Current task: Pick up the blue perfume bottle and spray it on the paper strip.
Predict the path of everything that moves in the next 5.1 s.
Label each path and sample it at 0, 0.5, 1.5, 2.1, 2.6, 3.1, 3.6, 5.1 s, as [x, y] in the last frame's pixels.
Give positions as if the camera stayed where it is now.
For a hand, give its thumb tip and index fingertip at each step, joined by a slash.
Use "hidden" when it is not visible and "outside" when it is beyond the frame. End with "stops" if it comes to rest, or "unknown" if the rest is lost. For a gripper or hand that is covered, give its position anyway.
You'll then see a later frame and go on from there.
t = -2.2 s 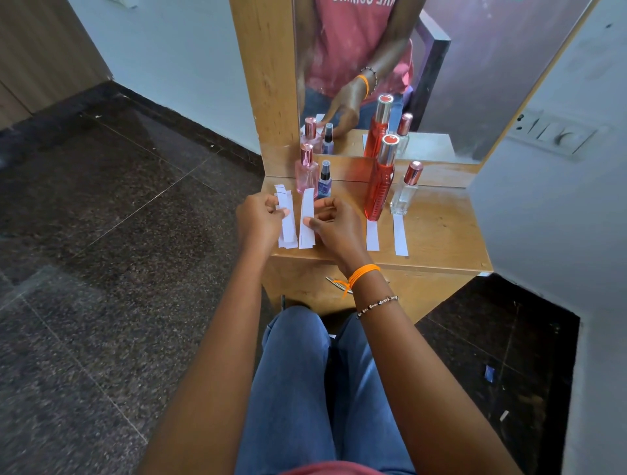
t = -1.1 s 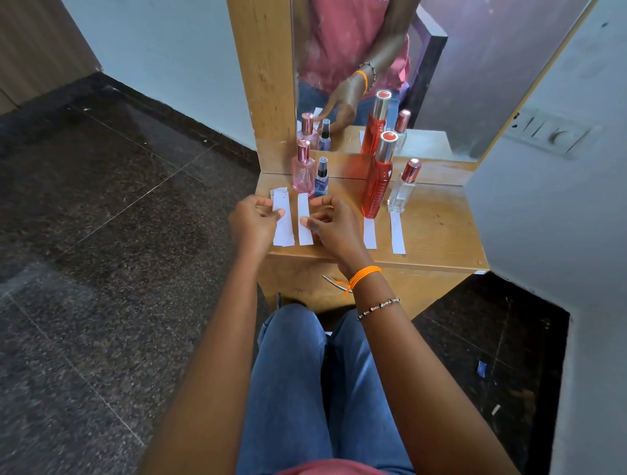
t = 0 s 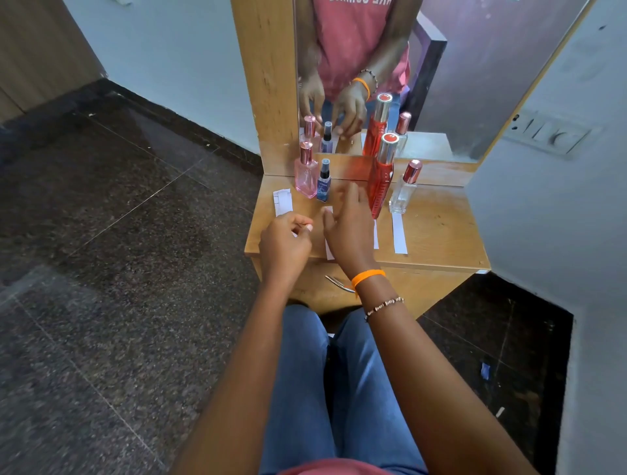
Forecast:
small blue perfume bottle: [323, 183] [322, 192] [335, 233] [334, 239] [321, 233] [323, 228] [337, 226] [377, 221]
small clear bottle cap: [325, 164] [331, 171] [353, 206] [341, 216] [365, 212] [351, 232] stops
white paper strip: [328, 233] [334, 254] [334, 254] [334, 254] [334, 254] [334, 254] [334, 254] [328, 234]
left hand: [307, 224]/[311, 221] [299, 219]/[308, 188] [332, 237]/[351, 227] [333, 216]/[351, 224] [322, 221]/[342, 218] [327, 235]/[328, 204] [341, 236]/[337, 200] [325, 226]/[316, 213]
right hand: [328, 211]/[337, 195] [329, 198]/[331, 176] [348, 208]/[336, 199] [336, 207]/[341, 209] [371, 215]/[357, 204] [354, 209]/[347, 187] [336, 223]/[335, 195] [379, 206]/[362, 191]

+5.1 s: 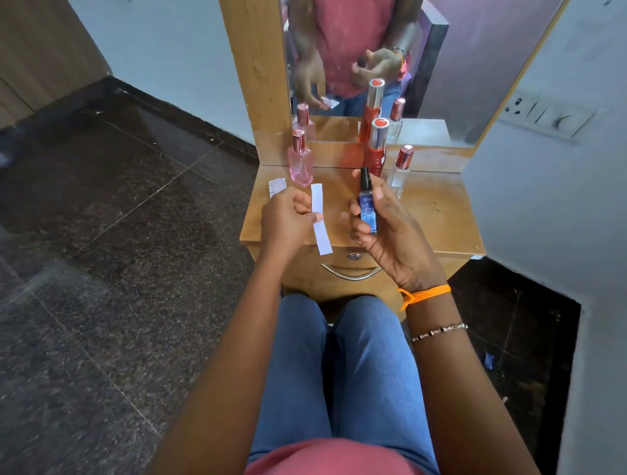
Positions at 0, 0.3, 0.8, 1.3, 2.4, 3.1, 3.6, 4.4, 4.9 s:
small blue perfume bottle: [367, 206] [373, 212] [355, 203] [361, 209] [379, 221] [356, 209] [360, 214] [407, 214] [434, 214]
white paper strip: [319, 219] [323, 217] [342, 239] [349, 243] [345, 243] [350, 248] [352, 251] [348, 249] [403, 236]
left hand: [320, 213]/[310, 201] [324, 212]/[323, 210] [345, 228]/[348, 202] [355, 232]/[355, 204] [348, 232]/[348, 202] [355, 237]/[354, 207] [356, 241]/[354, 212] [354, 236]/[349, 205] [353, 219]/[344, 197]
right hand: [368, 190]/[352, 176] [373, 195]/[354, 169] [356, 201]/[341, 189] [371, 199]/[352, 194] [373, 196]/[363, 194] [361, 199]/[349, 201] [362, 201]/[355, 210] [366, 197]/[365, 192] [408, 218]/[429, 201]

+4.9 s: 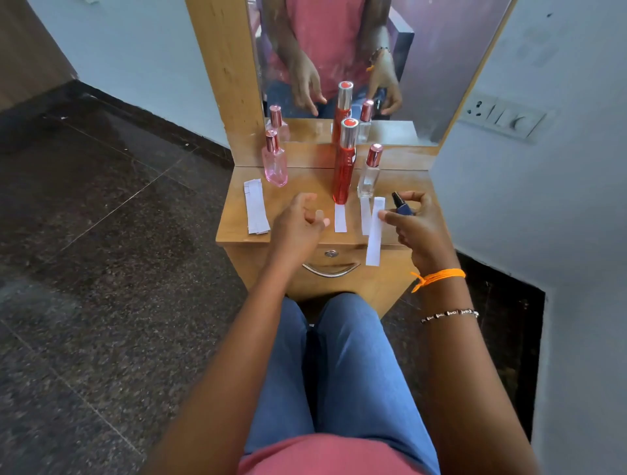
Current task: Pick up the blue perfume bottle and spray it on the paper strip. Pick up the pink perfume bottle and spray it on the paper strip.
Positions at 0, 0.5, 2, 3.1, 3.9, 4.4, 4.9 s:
small blue perfume bottle: [404, 209] [408, 192] [397, 225] [391, 174] stops
small clear bottle cap: [319, 215] hidden [393, 202] [402, 158] stops
white paper strip: [375, 231] [389, 211] stops
white paper strip: hidden hidden hidden hidden hidden [221, 189] [249, 199]
left hand: [326, 216]/[317, 195] [322, 215]/[325, 214] [356, 203]/[360, 206] [346, 212]/[355, 207] [254, 223]/[255, 204] [257, 225]/[251, 201] [252, 217]/[249, 200]
right hand: [379, 213]/[398, 196] [389, 195]/[404, 180] [396, 218]/[385, 195] [396, 185]/[411, 154] [263, 204]/[266, 200] [255, 203]/[262, 199] [288, 211]/[292, 201]

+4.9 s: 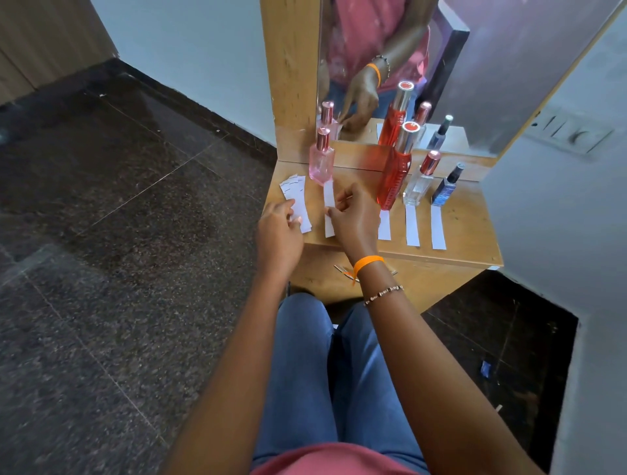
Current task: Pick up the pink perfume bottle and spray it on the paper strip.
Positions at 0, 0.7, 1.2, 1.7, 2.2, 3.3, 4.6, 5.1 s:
pink perfume bottle: [321, 163] [322, 164] [332, 199] [362, 241] [329, 222] [407, 213] [407, 210] [395, 212]
metallic pink bottle cap: [323, 138] [322, 139] [341, 164] [402, 200] [370, 216] [376, 223] stops
white paper strip: [329, 209] [359, 228] [359, 228] [359, 228] [359, 228] [358, 223] [398, 247] [398, 245]
left hand: [295, 216]/[291, 197] [303, 204]/[309, 188] [342, 189]/[346, 184] [375, 233]/[384, 225] [338, 211]/[342, 207] [348, 211]/[343, 193] [371, 211]/[375, 201] [372, 210]/[376, 198]
right hand: [331, 212]/[337, 203] [325, 176]/[328, 155] [340, 209]/[340, 177] [412, 141]/[420, 148] [374, 226]/[358, 208] [393, 227]/[408, 185] [396, 220]/[401, 169] [397, 222]/[384, 175]

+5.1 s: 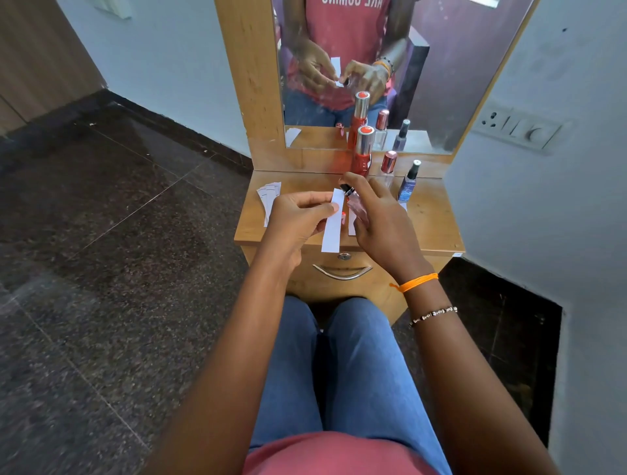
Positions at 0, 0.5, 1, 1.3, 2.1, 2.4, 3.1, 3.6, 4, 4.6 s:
pink perfume bottle: [358, 207] [366, 202] [408, 229] [443, 210] [436, 191] [411, 211] [374, 232] [375, 214] [374, 222] [381, 223]
metallic pink bottle cap: [344, 218] [344, 218] [344, 218] [344, 218] [342, 217] [342, 216] [366, 209] [379, 179] [389, 194] [398, 196]
white paper strip: [333, 220] [332, 224] [389, 233] [430, 223] [435, 211] [437, 205] stops
left hand: [334, 205]/[337, 194] [335, 209]/[339, 195] [386, 220]/[383, 205] [395, 218]/[403, 211] [382, 216]/[393, 212] [344, 218]/[337, 203] [367, 206]/[372, 209] [380, 233]/[388, 217] [380, 241]/[379, 207] [385, 244]/[388, 210]
right hand: [360, 216]/[344, 174] [361, 210]/[355, 170] [388, 222]/[394, 212] [426, 213]/[442, 199] [430, 205]/[443, 184] [398, 219]/[412, 198] [362, 243]/[368, 188] [389, 183]/[377, 163] [391, 192]/[387, 172] [398, 203]/[401, 178]

